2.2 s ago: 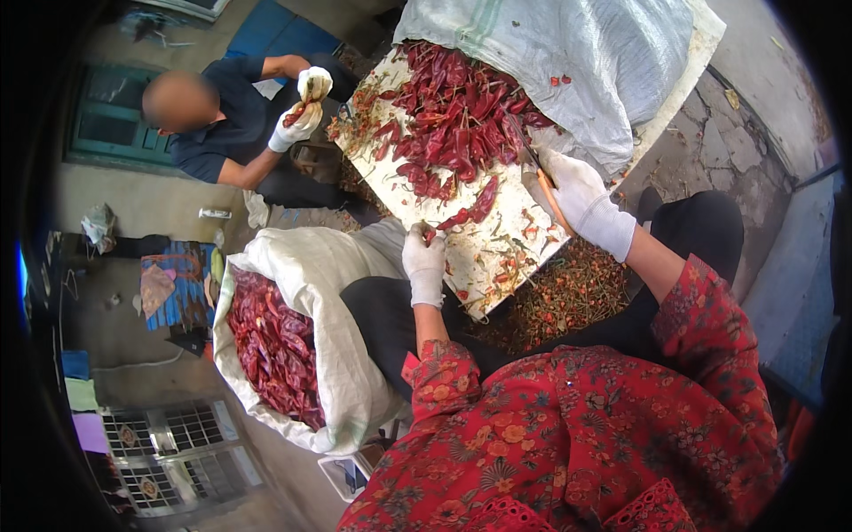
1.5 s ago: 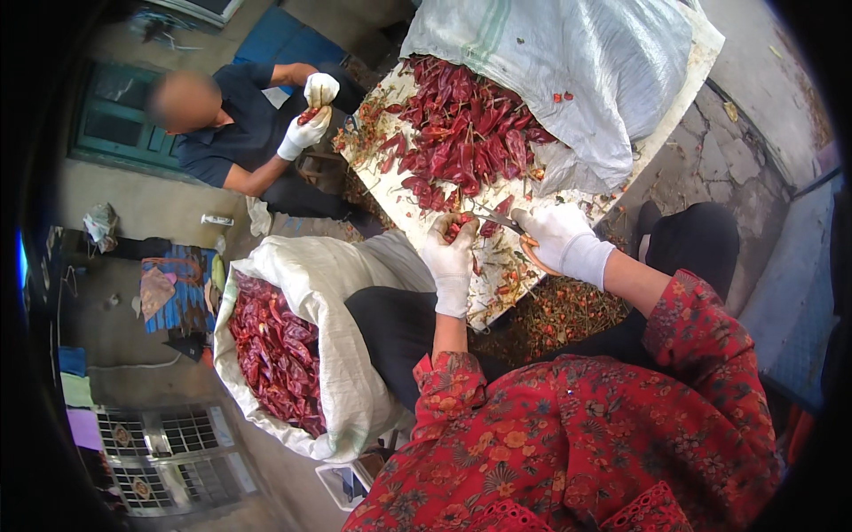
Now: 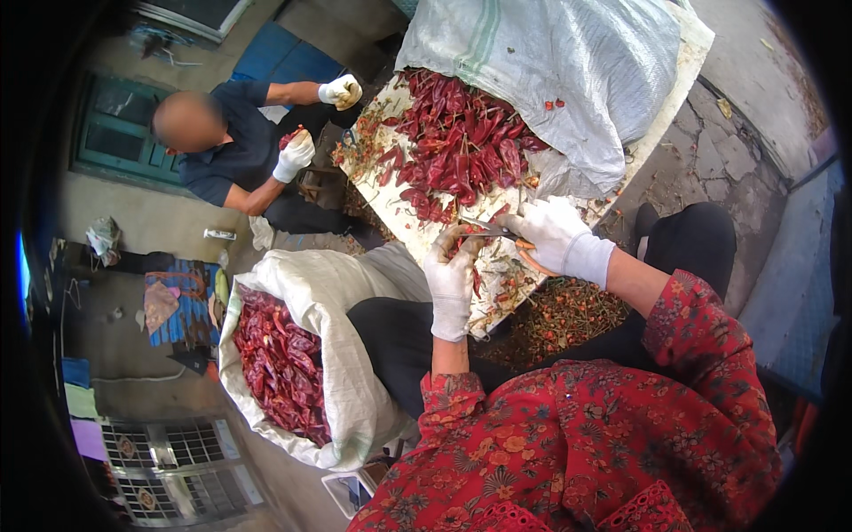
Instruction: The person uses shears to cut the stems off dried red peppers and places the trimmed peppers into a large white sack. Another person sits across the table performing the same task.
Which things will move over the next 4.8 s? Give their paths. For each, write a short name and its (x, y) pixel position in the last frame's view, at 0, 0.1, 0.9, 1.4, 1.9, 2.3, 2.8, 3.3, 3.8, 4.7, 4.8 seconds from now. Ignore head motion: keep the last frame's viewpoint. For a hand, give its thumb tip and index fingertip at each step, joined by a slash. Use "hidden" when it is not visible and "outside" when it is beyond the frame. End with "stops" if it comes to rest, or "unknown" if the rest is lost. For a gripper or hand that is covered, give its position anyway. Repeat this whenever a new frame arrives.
orange-handled shears: (513, 238) (512, 238) (544, 186) (520, 202) (523, 231) (521, 229) (519, 248) (568, 158) (555, 184) (519, 227) (519, 227)
bunch of dried red peppers: (465, 241) (464, 240) (480, 237) (485, 248) (453, 242) (471, 240) (464, 238) (371, 276) hidden hidden hidden
left hand: (469, 238)/(464, 225) (470, 238)/(466, 226) (496, 242)/(482, 232) (477, 240)/(481, 236) (468, 234)/(451, 224) (477, 241)/(468, 231) (471, 233)/(459, 218) (385, 268)/(371, 257) (382, 243)/(374, 235) (445, 216)/(456, 226) (447, 216)/(460, 226)
right hand: (520, 244)/(512, 224) (519, 244)/(511, 225) (537, 183)/(542, 177) (524, 208)/(528, 196) (530, 239)/(535, 229) (534, 239)/(539, 229) (510, 262)/(504, 270) (565, 144)/(541, 142) (546, 172)/(527, 175) (529, 236)/(522, 214) (529, 236)/(525, 214)

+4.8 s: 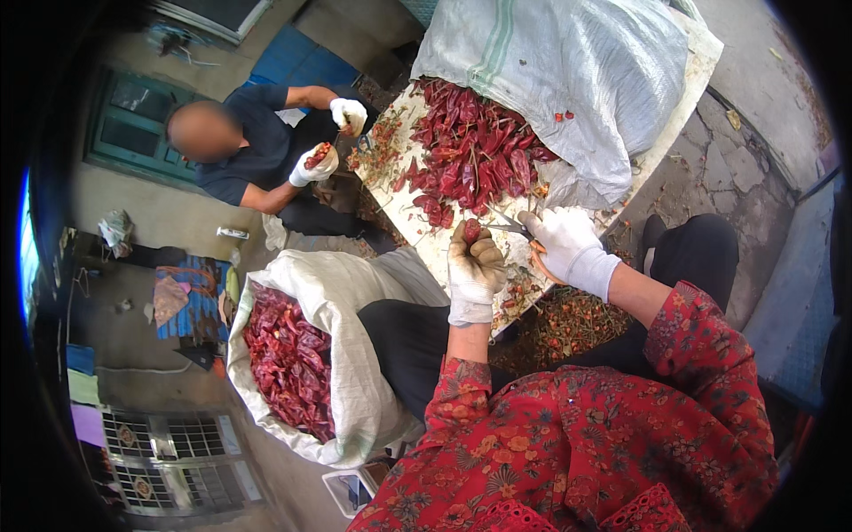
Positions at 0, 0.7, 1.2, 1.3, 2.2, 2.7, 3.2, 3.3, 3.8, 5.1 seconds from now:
orange-handled shears: (527, 235) (537, 219) (523, 236) (521, 236) (562, 189) (547, 212) (530, 238) (531, 241) (530, 227) (529, 230)
bunch of dried red peppers: (471, 233) (480, 232) (481, 237) (479, 237) (466, 231) (476, 204) (483, 232) (483, 234) (480, 236) (476, 221)
left hand: (459, 223)/(471, 233) (473, 229)/(486, 228) (478, 229)/(481, 217) (478, 232)/(480, 218) (452, 212)/(460, 209) (484, 197)/(468, 193) (495, 233)/(481, 225) (496, 236)/(482, 226) (482, 232)/(479, 224) (494, 222)/(480, 212)
right hand: (537, 244)/(533, 223) (528, 229)/(522, 239) (530, 248)/(518, 214) (528, 250)/(516, 214) (538, 197)/(538, 188) (532, 212)/(538, 202) (535, 245)/(546, 241) (532, 249)/(543, 245) (525, 220)/(504, 233) (540, 242)/(549, 234)

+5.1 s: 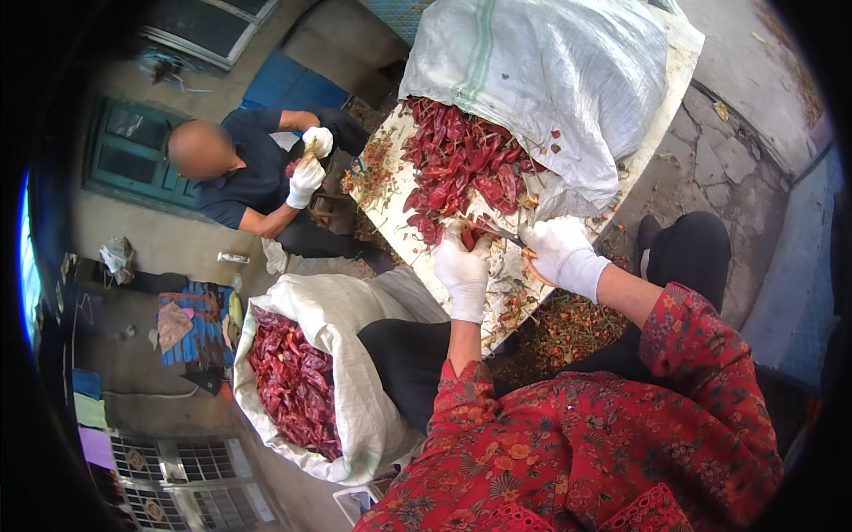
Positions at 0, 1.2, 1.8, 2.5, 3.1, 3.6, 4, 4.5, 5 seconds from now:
orange-handled shears: (519, 243) (557, 193) (516, 245) (514, 252) (579, 165) (547, 193) (554, 199) (516, 256) (519, 268)
bunch of dried red peppers: (467, 238) (472, 237) (465, 248) (470, 260) (434, 273) hidden hidden hidden hidden
bunch of dried red peppers: hidden hidden hidden hidden hidden hidden (470, 266) (453, 258) (464, 259)
left hand: (485, 238)/(470, 229) (470, 252)/(484, 235) (477, 237)/(463, 236) (479, 245)/(471, 235) (429, 264)/(422, 253) (377, 299)/(369, 290) (489, 271)/(483, 263) (475, 259)/(459, 261) (476, 254)/(467, 250)
right hand: (531, 254)/(539, 246) (547, 181)/(531, 185) (521, 252)/(522, 234) (524, 263)/(528, 252) (569, 145)/(547, 150) (549, 177)/(527, 179) (544, 188)/(532, 192) (527, 266)/(530, 252) (513, 284)/(514, 275)

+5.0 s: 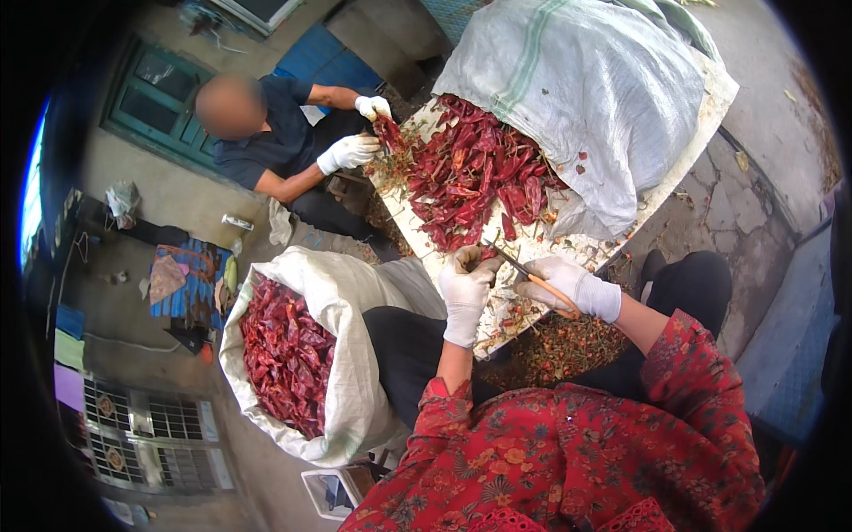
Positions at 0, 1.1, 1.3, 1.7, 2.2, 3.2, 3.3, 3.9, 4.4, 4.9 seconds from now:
orange-handled shears: (531, 277) (552, 225) (532, 259) (527, 256) (531, 255) (559, 219) (570, 212) (551, 227) (533, 246) (528, 258)
bunch of dried red peppers: (479, 259) (493, 243) (486, 248) (482, 251) (487, 257) (462, 282) (452, 275) (484, 250) (477, 263) (493, 267)
left hand: (492, 256)/(483, 252) (503, 244)/(502, 237) (494, 245)/(492, 239) (490, 253)/(485, 239) (497, 256)/(499, 249) (459, 260)/(457, 258) (468, 266)/(460, 271) (487, 253)/(479, 253) (459, 233)/(472, 246) (474, 234)/(485, 242)
right hand: (523, 291)/(525, 283) (543, 230)/(545, 224) (540, 270)/(543, 254) (539, 266)/(538, 244) (542, 265)/(532, 237) (539, 224)/(541, 219) (547, 214)/(546, 209) (536, 233)/(540, 225) (543, 250)/(534, 224) (524, 266)/(528, 256)

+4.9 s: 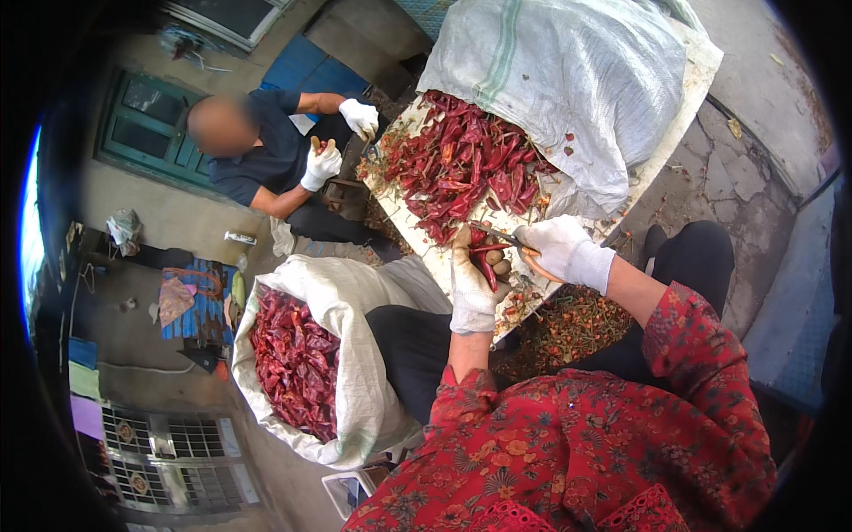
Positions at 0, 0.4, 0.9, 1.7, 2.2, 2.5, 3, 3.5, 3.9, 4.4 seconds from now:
orange-handled shears: (519, 245) (525, 234) (565, 195) (559, 202) (528, 238) (530, 235) (528, 240) (581, 172) (577, 185) (527, 241)
bunch of dried red peppers: (485, 257) (471, 256) (272, 311) hidden hidden hidden hidden hidden hidden hidden
bunch of dried red peppers: hidden hidden hidden (473, 232) (473, 238) (479, 236) (484, 234) (470, 240) (493, 225) (465, 238)
left hand: (462, 226)/(475, 233) (448, 235)/(464, 246) (286, 320)/(264, 317) (477, 231)/(471, 231) (485, 233)/(475, 229) (486, 238)/(479, 229) (495, 235)/(483, 221) (473, 235)/(466, 223) (504, 248)/(501, 223) (479, 227)/(479, 224)
right hand: (516, 253)/(520, 242) (533, 219)/(526, 234) (553, 186)/(538, 187) (538, 201)/(534, 209) (533, 247)/(537, 232) (535, 242)/(541, 227) (526, 253)/(534, 249) (569, 164)/(549, 163) (564, 175)/(554, 178) (542, 249)/(540, 233)

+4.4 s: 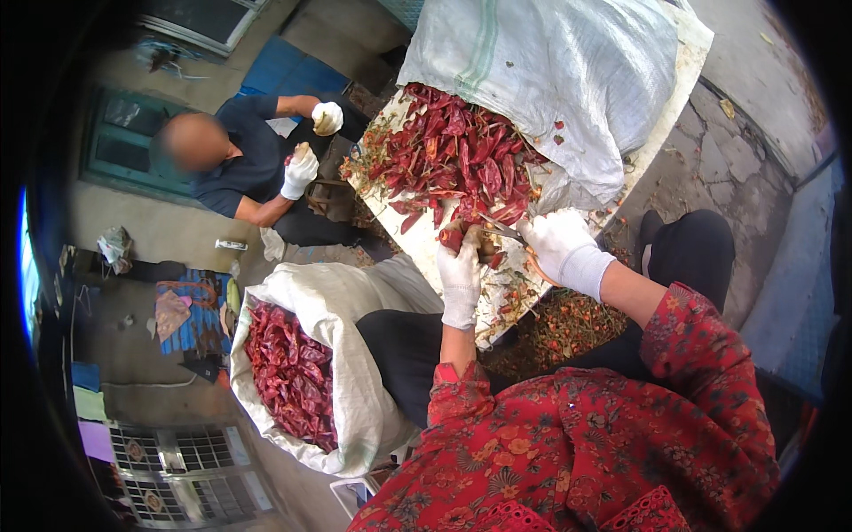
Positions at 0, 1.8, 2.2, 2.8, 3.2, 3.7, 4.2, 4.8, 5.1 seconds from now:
orange-handled shears: (520, 238) (514, 237) (514, 239) (520, 250) (568, 165) (556, 176) (520, 228) (521, 244) (519, 249)
bunch of dried red peppers: (455, 238) (451, 253) (454, 253) (467, 243) (494, 251) (497, 236) (461, 257) (478, 251) (466, 251)
left hand: (469, 226)/(468, 223) (471, 237)/(468, 231) (470, 240)/(466, 241) (467, 241)/(467, 235) (515, 250)/(504, 241) (509, 235)/(495, 228) (430, 227)/(444, 234) (457, 228)/(462, 237) (450, 239)/(455, 247)
right hand: (537, 246)/(534, 230) (522, 241)/(509, 215) (525, 244)/(510, 220) (510, 262)/(517, 249) (551, 161)/(548, 164) (536, 183)/(536, 172) (536, 232)/(523, 205) (513, 253)/(520, 242) (529, 246)/(525, 264)

